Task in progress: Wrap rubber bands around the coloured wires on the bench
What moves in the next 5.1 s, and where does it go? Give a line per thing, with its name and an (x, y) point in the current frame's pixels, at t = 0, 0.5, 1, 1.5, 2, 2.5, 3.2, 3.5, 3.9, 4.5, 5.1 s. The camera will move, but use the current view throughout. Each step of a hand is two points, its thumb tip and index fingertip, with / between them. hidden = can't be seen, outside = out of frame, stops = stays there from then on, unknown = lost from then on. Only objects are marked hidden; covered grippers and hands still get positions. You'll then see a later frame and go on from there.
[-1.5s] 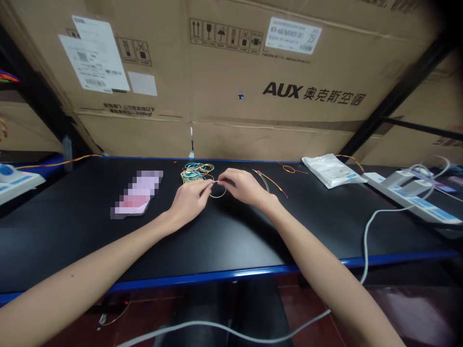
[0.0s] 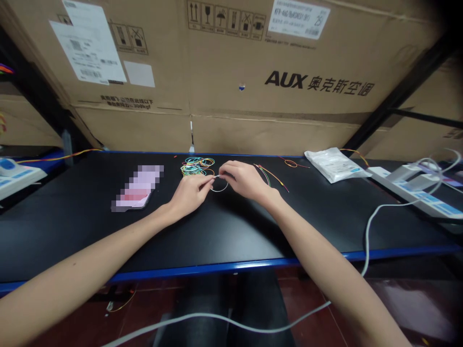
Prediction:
left hand: (214, 182)/(217, 184) (211, 177)/(215, 178) (218, 179)/(219, 182) (212, 177)/(216, 178) (215, 182)/(217, 185) (214, 177)/(215, 182) (220, 191)/(220, 178) (219, 191)/(222, 180) (218, 187)/(220, 171) stops

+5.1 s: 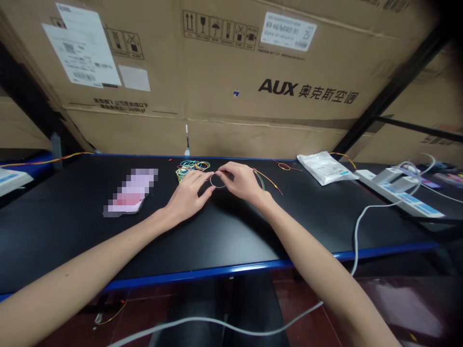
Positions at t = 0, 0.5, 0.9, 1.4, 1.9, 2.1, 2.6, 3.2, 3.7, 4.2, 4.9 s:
white wire loop: (218, 180) (213, 182) (213, 184) (213, 184) (213, 185) (214, 184) (212, 186) stops
left hand: (214, 188)/(215, 177) (207, 179)/(209, 181) (207, 182)/(211, 181) (208, 181)/(211, 183) (208, 180)/(212, 184) (209, 181)/(212, 185) (207, 183)/(211, 185) (208, 183)/(211, 184) (208, 183)/(209, 185) (206, 182)/(207, 185) (205, 184)/(207, 188)
right hand: (217, 174)/(216, 177) (214, 177)/(211, 178) (213, 176)/(210, 181) (214, 177)/(211, 179) (213, 179)/(210, 180) (214, 178)/(212, 178) (213, 180)/(211, 182) (214, 179)/(213, 183) (214, 178)/(212, 180) (213, 181)/(211, 179) (213, 184)/(211, 183)

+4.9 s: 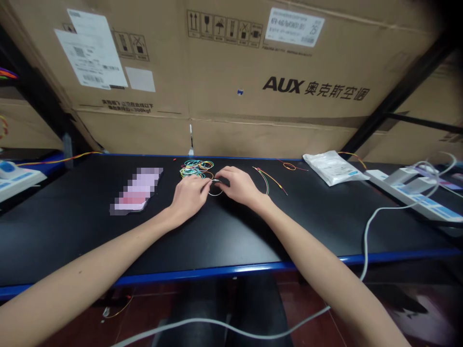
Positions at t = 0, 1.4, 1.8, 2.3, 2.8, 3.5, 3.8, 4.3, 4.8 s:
white wire loop: (215, 187) (214, 187) (216, 188) (218, 182) (217, 184) (218, 185) (217, 184) (237, 166) (235, 169)
left hand: (209, 184)/(211, 187) (209, 182)/(210, 188) (210, 184)/(213, 188) (219, 191)/(216, 174) (218, 192)/(217, 180) (218, 193)/(218, 182) (217, 192)/(216, 180) (217, 189)/(214, 173) (218, 192)/(215, 183)
right hand: (217, 183)/(215, 182) (215, 180)/(214, 181) (216, 179)/(214, 185) (221, 173)/(219, 176) (219, 177)/(219, 179) (218, 178)/(221, 182) (218, 175)/(218, 178) (235, 156)/(234, 162) (239, 161)/(231, 159)

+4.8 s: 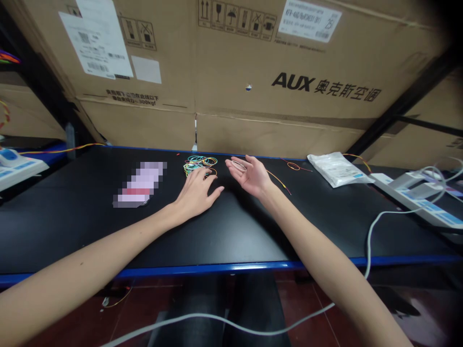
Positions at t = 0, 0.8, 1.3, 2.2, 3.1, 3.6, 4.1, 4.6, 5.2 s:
left hand: (221, 189)/(219, 180) (221, 190)/(219, 185) (222, 191)/(220, 187) (222, 190)/(221, 186) (222, 192)/(222, 188) (223, 193)/(223, 190) (223, 193)/(222, 192) stops
right hand: (244, 158)/(236, 156) (241, 158)/(235, 154) (243, 154)/(246, 168) (246, 157)/(237, 150) (253, 151)/(244, 167) (249, 148)/(248, 172) (242, 157)/(233, 161) (245, 154)/(241, 167) (246, 155)/(237, 165)

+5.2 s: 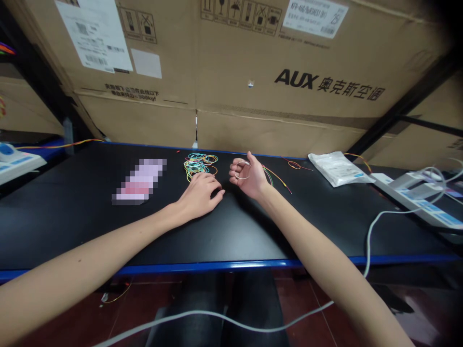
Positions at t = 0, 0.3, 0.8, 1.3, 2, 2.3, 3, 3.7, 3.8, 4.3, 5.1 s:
white wire loop: (242, 171) (243, 168) (232, 169) (220, 184) (217, 188) (210, 185) (203, 180) (206, 182) (205, 182) (202, 179) (208, 187)
left hand: (224, 193)/(223, 193) (224, 191)/(223, 192) (206, 161)/(221, 174) (202, 163)/(223, 174) (206, 165)/(225, 179) (206, 168)/(219, 182) (203, 167)/(206, 181) (204, 170)/(216, 176) (203, 170)/(217, 174) (202, 169)/(206, 179) (203, 161)/(218, 176)
right hand: (247, 152)/(238, 162) (245, 157)/(233, 154) (224, 168)/(225, 152) (214, 189)/(208, 168) (218, 177)/(215, 181) (219, 175)/(217, 176) (221, 180)/(226, 168) (219, 186)/(227, 171) (219, 186)/(227, 171) (219, 187)/(227, 171) (215, 179)/(211, 180)

